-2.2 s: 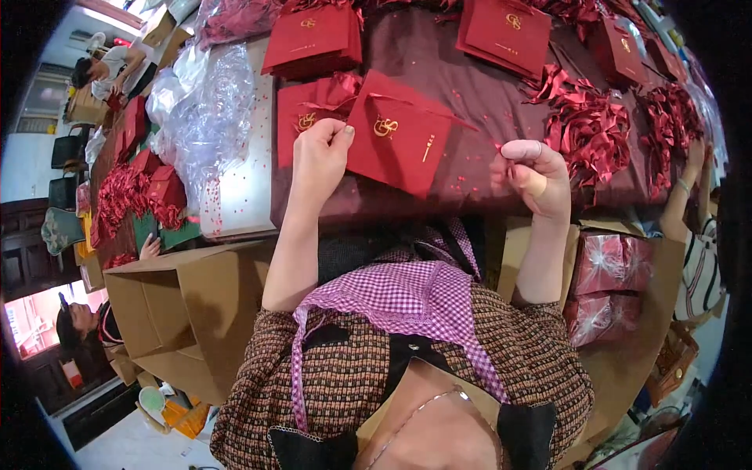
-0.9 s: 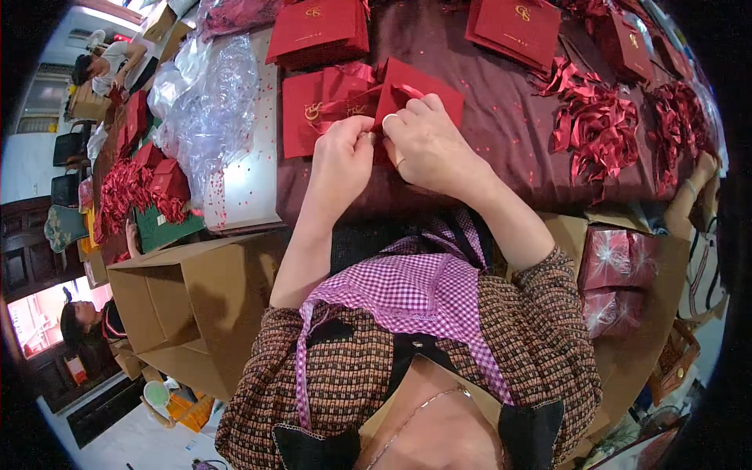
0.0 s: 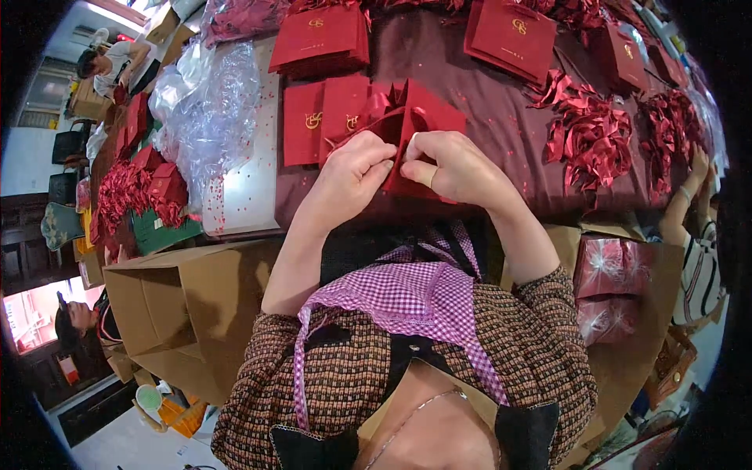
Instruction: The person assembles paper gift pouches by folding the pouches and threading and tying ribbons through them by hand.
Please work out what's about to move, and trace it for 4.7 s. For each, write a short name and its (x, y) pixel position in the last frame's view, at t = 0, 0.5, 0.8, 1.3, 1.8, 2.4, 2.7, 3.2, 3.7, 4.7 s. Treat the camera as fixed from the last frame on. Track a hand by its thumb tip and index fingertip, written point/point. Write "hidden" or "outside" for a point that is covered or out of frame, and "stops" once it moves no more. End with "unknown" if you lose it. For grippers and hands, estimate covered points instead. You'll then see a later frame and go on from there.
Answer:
red paper gift pouch with gold logo: (425, 132) (429, 194) (418, 210) (438, 195) (396, 153) (510, 33) stops
red paper gift pouch with gold logo: (355, 106) (355, 106) (355, 106) (355, 106) (355, 106) (355, 106) (355, 106) (355, 106) (355, 106) (370, 129)
red satin ribbon: (394, 115) (390, 123) (379, 165) (397, 137) (369, 108) (515, 11) (512, 4) (512, 4) (512, 4) hidden
red satin ribbon: hidden hidden hidden hidden hidden hidden hidden (536, 128) (490, 135) (487, 127)
left hand: (387, 163)/(391, 153) (388, 165)/(392, 159) (348, 142)/(356, 150) (340, 146)/(340, 122) (343, 126)/(332, 96) (306, 131)/(314, 120) (283, 145)/(290, 136) (277, 146)/(284, 139) (280, 142)/(278, 136) (341, 117)/(326, 108)
right hand: (407, 168)/(415, 161) (416, 157)/(406, 144) (428, 179)/(426, 174) (450, 149)/(448, 142) (437, 203)/(409, 166) (512, 60)/(507, 40) (566, 52)/(562, 37) (545, 118)/(540, 115) (506, 112)/(492, 100) (404, 138)/(403, 129)

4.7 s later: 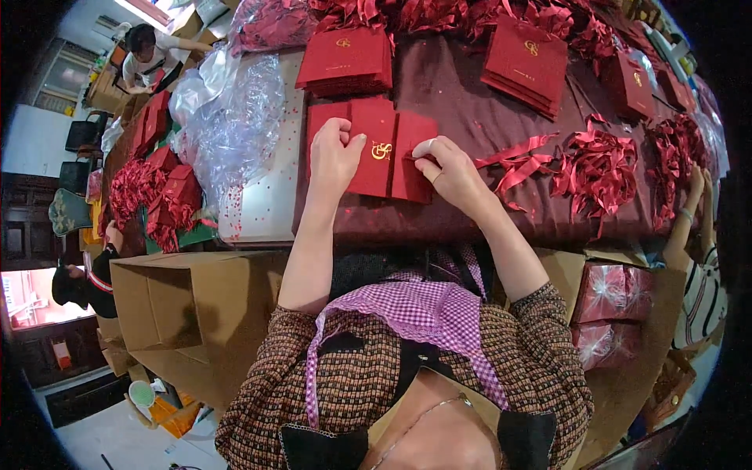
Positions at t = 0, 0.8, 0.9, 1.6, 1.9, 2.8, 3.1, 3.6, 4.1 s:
red paper gift pouch with gold logo: (391, 153) (396, 171) (397, 171) (403, 187) (403, 190) (417, 191) (401, 186) (402, 183) (390, 166)
red satin ribbon: (499, 155) (490, 161) (491, 162) (481, 155) (482, 157) (503, 157) (364, 133) (373, 134) (410, 133)
left hand: (362, 138)/(348, 127) (364, 153)/(356, 142) (364, 152)/(356, 141) (374, 158)/(368, 146) (379, 158)/(379, 145) (382, 153)/(385, 146) (310, 131)/(313, 126) (366, 171)/(357, 166) (351, 158)/(344, 159)
right hand: (421, 162)/(420, 154) (414, 174)/(415, 167) (413, 172)/(416, 167) (396, 150)/(400, 145) (398, 150)/(402, 148) (404, 136)/(391, 130) (420, 127)/(412, 126) (413, 124)/(400, 118) (469, 152)/(470, 142)

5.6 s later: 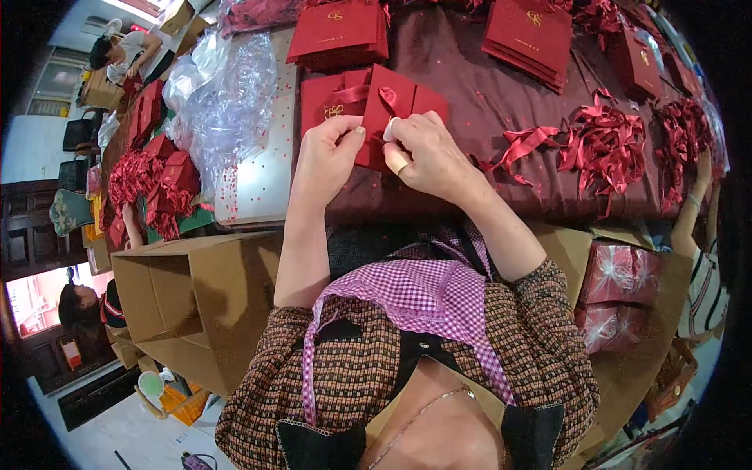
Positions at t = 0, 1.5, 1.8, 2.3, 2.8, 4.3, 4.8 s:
red paper gift pouch with gold logo: (402, 117) (413, 116) (414, 115) (425, 173) (412, 209) (531, 34) (531, 34)
red satin ribbon: (385, 99) (393, 101) (393, 96) (389, 125) (363, 152) hidden hidden
red satin ribbon: (523, 145) (523, 145) (523, 145) (523, 145) (523, 145) (534, 135) (492, 117)
left hand: (360, 131)/(362, 122) (374, 140)/(376, 132) (372, 151)/(377, 142) (380, 165)/(394, 155) (322, 126)/(329, 132) (362, 133)/(359, 119) (370, 137)/(369, 121)
right hand: (391, 150)/(395, 144) (395, 147)/(403, 146) (401, 152)/(409, 149) (396, 155)/(385, 131) (412, 180)/(426, 172) (459, 134)/(461, 124) (397, 128)/(402, 124)

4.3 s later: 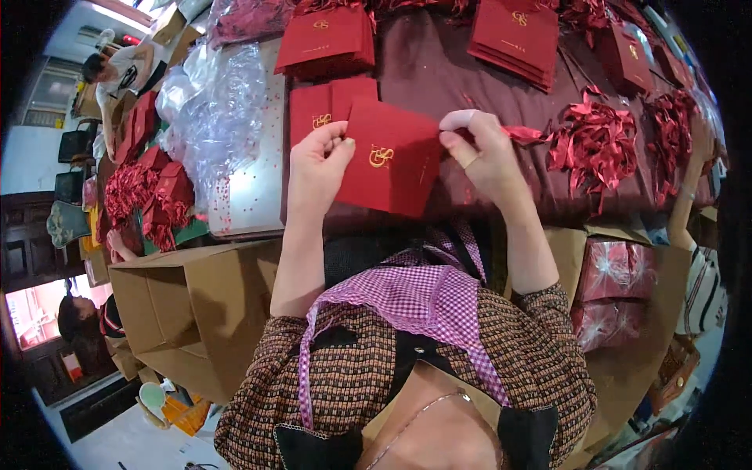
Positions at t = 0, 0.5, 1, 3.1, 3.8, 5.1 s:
red paper gift pouch with gold logo: (390, 157) (387, 166) (394, 182) (399, 172) (368, 163) (383, 138)
red satin ribbon: (519, 135) (475, 120) (474, 120) (357, 121) (392, 120) (383, 100)
left hand: (350, 141)/(347, 126) (357, 145)/(356, 128) (366, 150)/(368, 128) (351, 166)/(345, 154) (326, 152)/(317, 150) (341, 141)/(343, 132)
right hand: (445, 138)/(447, 128) (384, 135)/(388, 130) (383, 134)/(386, 131) (404, 111)/(394, 108) (504, 119)/(498, 109) (401, 162)/(399, 153)

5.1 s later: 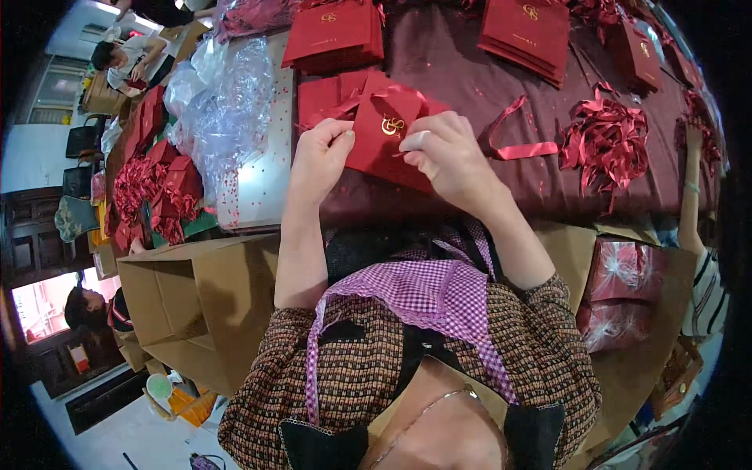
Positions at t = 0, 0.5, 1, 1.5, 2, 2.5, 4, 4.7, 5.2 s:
red paper gift pouch with gold logo: (394, 133) (396, 124) (400, 125) (405, 117) (420, 105) (422, 143) (411, 179) (437, 135) (537, 29)
red satin ribbon: (394, 94) (389, 102) (392, 102) (397, 99) (403, 92) (406, 121) (369, 121) (413, 84) (540, 8)
left hand: (350, 135)/(353, 126) (355, 139)/(360, 129) (357, 140)/(363, 132) (363, 141)/(363, 131) (367, 138)/(373, 130) (368, 179)/(372, 175) (297, 150)/(313, 138) (372, 123)/(376, 108) (356, 145)/(364, 131)
right hand: (412, 158)/(409, 148) (388, 155)/(394, 148) (389, 155)/(396, 150) (391, 150)/(396, 148) (397, 148)/(406, 145) (407, 199)/(418, 187) (418, 137)/(427, 141) (474, 138)/(492, 77) (554, 35)/(554, 18)

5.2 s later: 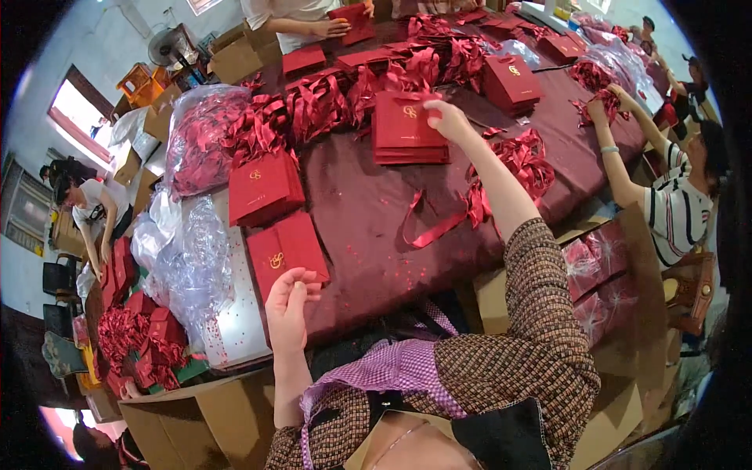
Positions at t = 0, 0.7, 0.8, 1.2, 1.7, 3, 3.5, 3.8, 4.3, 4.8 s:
red paper gift pouch with gold logo: (410, 122) (395, 129) stops
red paper gift pouch with gold logo: (288, 255) (288, 255) (288, 255) (284, 262) (317, 273) (327, 290) (324, 288) (325, 288) (335, 292) (336, 293)
red satin ribbon: (421, 240) (421, 240) (421, 240) (418, 229) (424, 236) (394, 235) (394, 233) (393, 232) (396, 229) (401, 229)
left hand: (300, 283)/(303, 270) (255, 278)/(249, 275) (259, 267)/(251, 267) (272, 259)/(254, 259) (292, 255)/(284, 255) (307, 270)/(303, 263) (303, 266)/(299, 258) (306, 268)/(303, 259) (312, 275)/(312, 262) (314, 272)/(318, 260)
right hand: (430, 115)/(425, 99) (420, 167)/(441, 170) (415, 185)/(435, 183) (405, 202)/(404, 192) (352, 260)/(349, 253) (323, 258)/(322, 256) (322, 260)/(321, 256) (319, 260)/(321, 257) (332, 261)/(328, 250) (335, 264)/(334, 253)

